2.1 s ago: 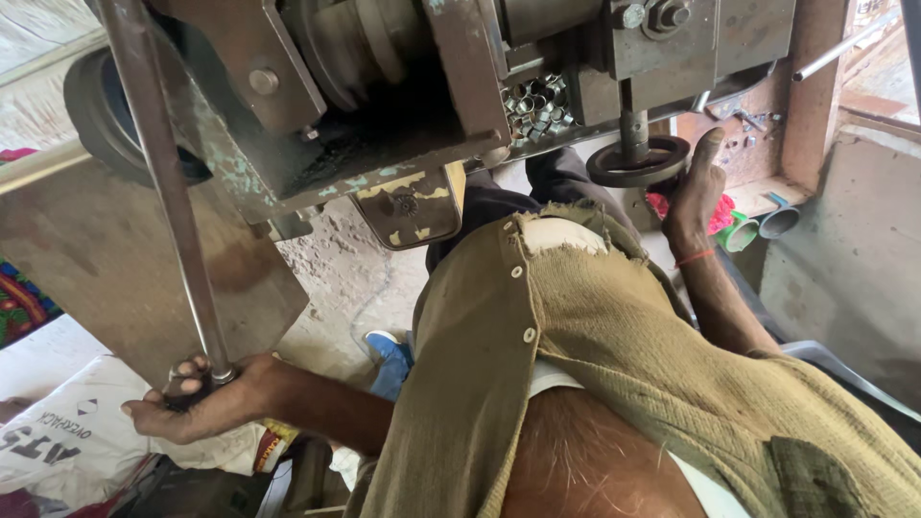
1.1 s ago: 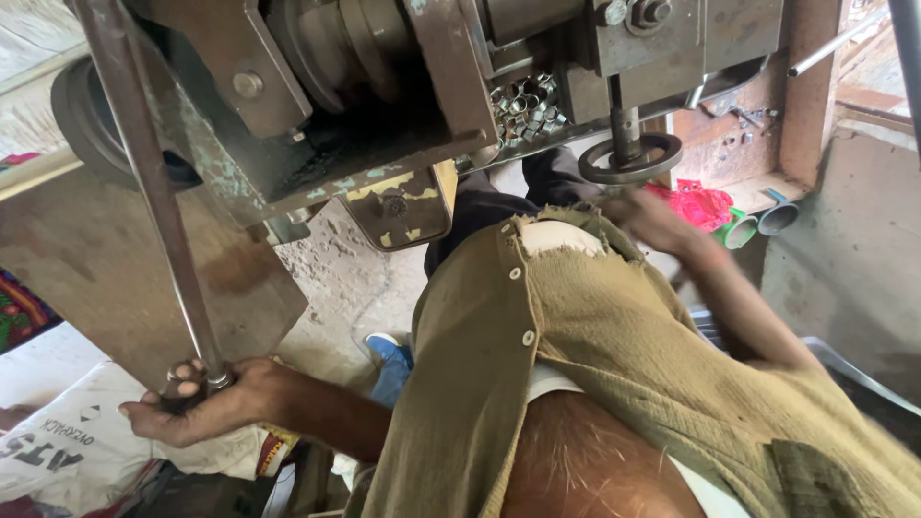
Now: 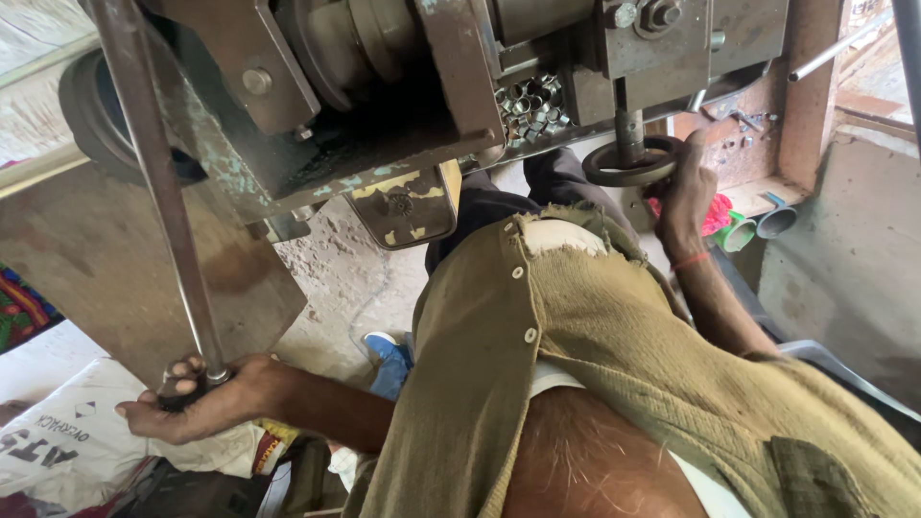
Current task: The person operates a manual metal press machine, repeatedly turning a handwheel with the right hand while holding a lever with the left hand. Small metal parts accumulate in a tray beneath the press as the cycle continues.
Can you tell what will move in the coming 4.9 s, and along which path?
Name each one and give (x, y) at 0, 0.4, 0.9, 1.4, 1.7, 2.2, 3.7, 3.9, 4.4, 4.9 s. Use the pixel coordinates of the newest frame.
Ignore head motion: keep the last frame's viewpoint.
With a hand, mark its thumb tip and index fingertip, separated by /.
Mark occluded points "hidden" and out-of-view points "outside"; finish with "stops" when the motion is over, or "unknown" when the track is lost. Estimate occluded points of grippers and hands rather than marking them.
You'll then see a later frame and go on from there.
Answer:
right hand: (699, 148)/(652, 157) (727, 128)/(663, 149) (660, 161)/(647, 150) (617, 173)/(602, 161) (645, 169)/(632, 159) (718, 140)/(661, 151) (595, 188)/(584, 181) (648, 167)/(635, 158) (718, 141)/(662, 153) (715, 133)/(663, 151)

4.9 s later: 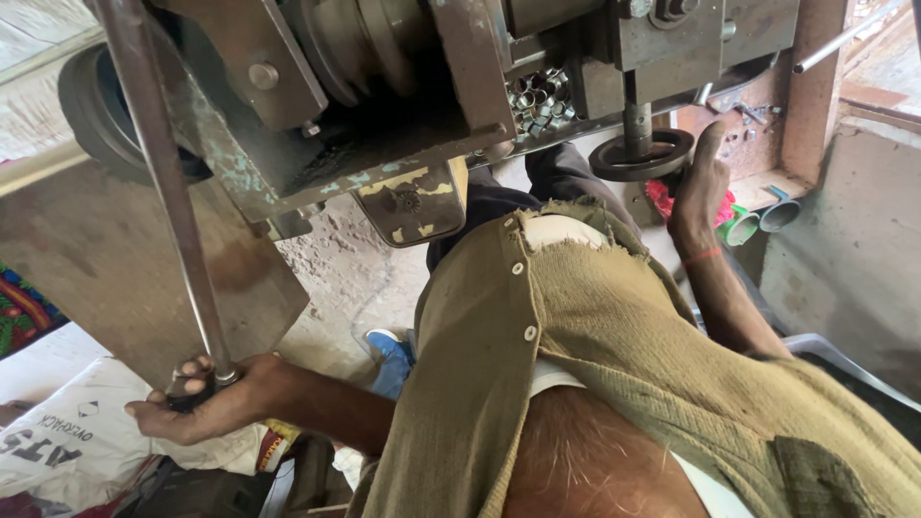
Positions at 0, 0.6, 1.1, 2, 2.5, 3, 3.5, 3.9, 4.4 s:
left hand: (133, 417)/(164, 393) (132, 411)/(167, 397) (127, 416)/(150, 394) (130, 415)/(161, 393) (136, 415)/(153, 394) (159, 407)/(154, 398) (127, 413)/(153, 396) (126, 414)/(155, 399) (130, 416)/(145, 397)
right hand: (718, 135)/(666, 154) (629, 188)/(602, 184) (618, 192)/(610, 185) (725, 132)/(662, 149) (597, 176)/(581, 168) (613, 174)/(600, 161) (649, 163)/(641, 155) (701, 149)/(656, 155) (728, 124)/(671, 154)

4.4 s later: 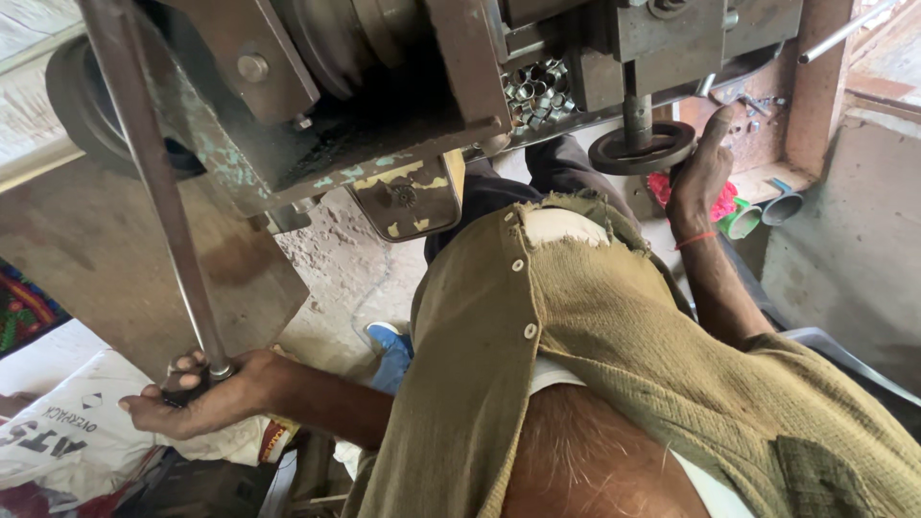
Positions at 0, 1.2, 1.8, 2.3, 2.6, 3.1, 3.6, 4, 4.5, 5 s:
long steel lever with black knob: (167, 194) (171, 193) (168, 191) (169, 194) (169, 192) (185, 196) (171, 194) (215, 199) (241, 197) (240, 203)
left hand: (126, 412)/(142, 392) (118, 407)/(144, 386) (124, 405)/(148, 386) (125, 409)/(157, 392) (135, 412)/(139, 383) (154, 409)/(169, 382) (131, 407)/(151, 387) (197, 392)/(225, 378) (288, 354)/(238, 373) (297, 359)/(245, 368)
right hand: (734, 112)/(675, 144) (595, 179)/(604, 184) (718, 135)/(665, 139) (740, 117)/(672, 151) (601, 164)/(601, 162) (622, 156)/(617, 141) (631, 187)/(618, 183) (603, 199)/(593, 183) (593, 199)/(582, 184) (597, 187)/(588, 180)

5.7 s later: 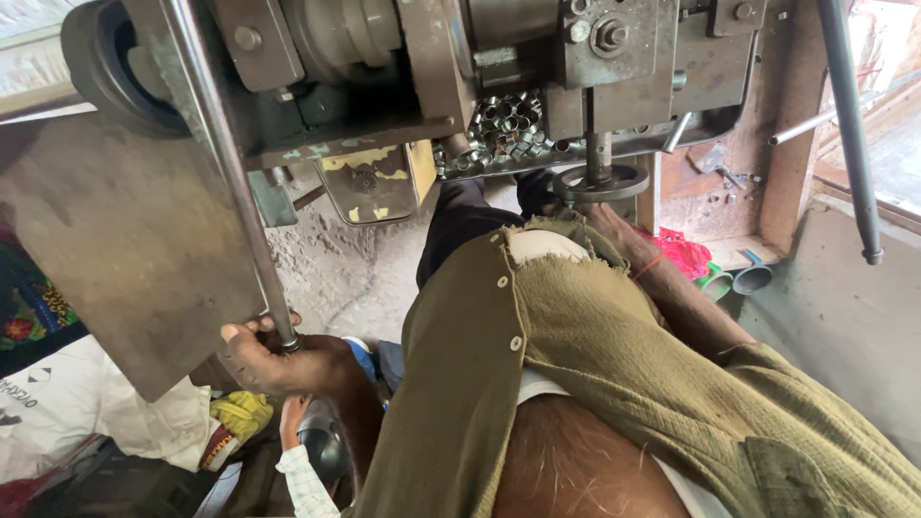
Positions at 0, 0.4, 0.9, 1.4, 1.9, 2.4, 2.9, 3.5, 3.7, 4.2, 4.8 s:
dark metal handwheel: (600, 183) (594, 182) (590, 183) (601, 190) (610, 181) (629, 178) stops
long steel lever with black knob: (235, 168) (222, 171) (221, 172) (231, 172) (187, 161) (173, 141) (157, 136) (239, 155) (228, 160) (207, 157) (159, 150)
left hand: (279, 321)/(233, 332) (222, 337)/(247, 331) (219, 337)/(241, 331) (219, 332)/(252, 332) (110, 373)/(167, 341) (101, 384)/(136, 366) (91, 374)/(123, 360) (268, 333)/(227, 345) (223, 364)/(218, 351) (151, 380)/(183, 356) (76, 380)/(108, 364)
right hand: (558, 217)/(552, 205) (583, 209)/(575, 202) (559, 202)/(550, 185) (564, 208)/(550, 199) (573, 199)/(561, 185) (569, 197)/(569, 199) (573, 198)/(579, 197) (567, 192)/(585, 186) (570, 191)/(580, 184) (577, 189)/(577, 178) (634, 208)/(621, 212)

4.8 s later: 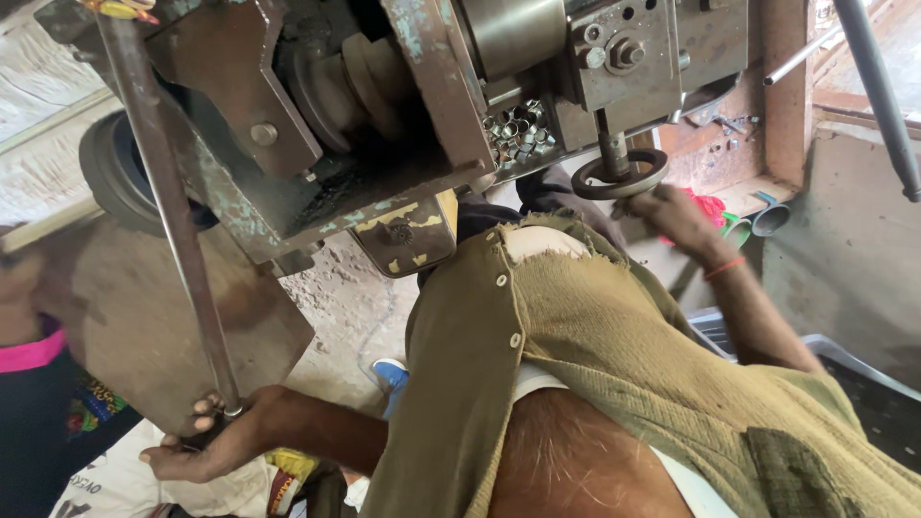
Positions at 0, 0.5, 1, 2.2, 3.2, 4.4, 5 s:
left hand: (147, 458)/(171, 438) (148, 459)/(175, 439) (150, 463)/(176, 443) (152, 456)/(176, 434) (211, 403)/(175, 440) (144, 464)/(171, 434) (140, 460)/(158, 435)
right hand: (635, 204)/(623, 207) (646, 197)/(635, 199) (619, 192)/(605, 210) (695, 141)/(654, 187) (606, 192)/(596, 180) (689, 146)/(637, 164) (573, 192)/(569, 187)

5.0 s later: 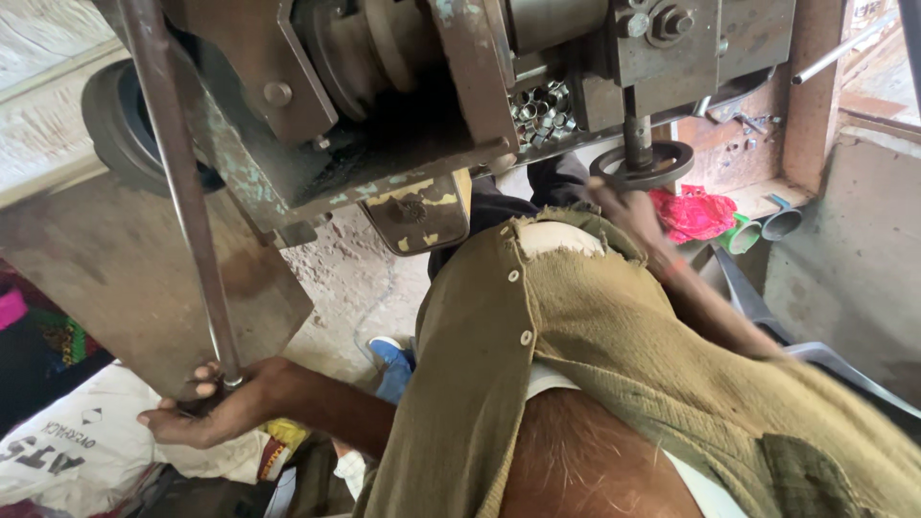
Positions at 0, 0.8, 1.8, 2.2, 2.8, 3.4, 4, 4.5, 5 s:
left hand: (143, 424)/(162, 399) (204, 370)/(163, 403) (152, 420)/(174, 388) (145, 422)/(172, 395) (147, 418)/(153, 391) (170, 405)/(161, 401) (143, 424)/(173, 396) (157, 414)/(164, 389) (189, 380)/(142, 421)
right hand: (602, 176)/(597, 170) (615, 184)/(601, 168) (729, 134)/(669, 151) (681, 150)/(650, 171) (601, 196)/(601, 191) (645, 173)/(632, 178) (728, 134)/(667, 147) (630, 165)/(621, 179) (597, 196)/(594, 179)

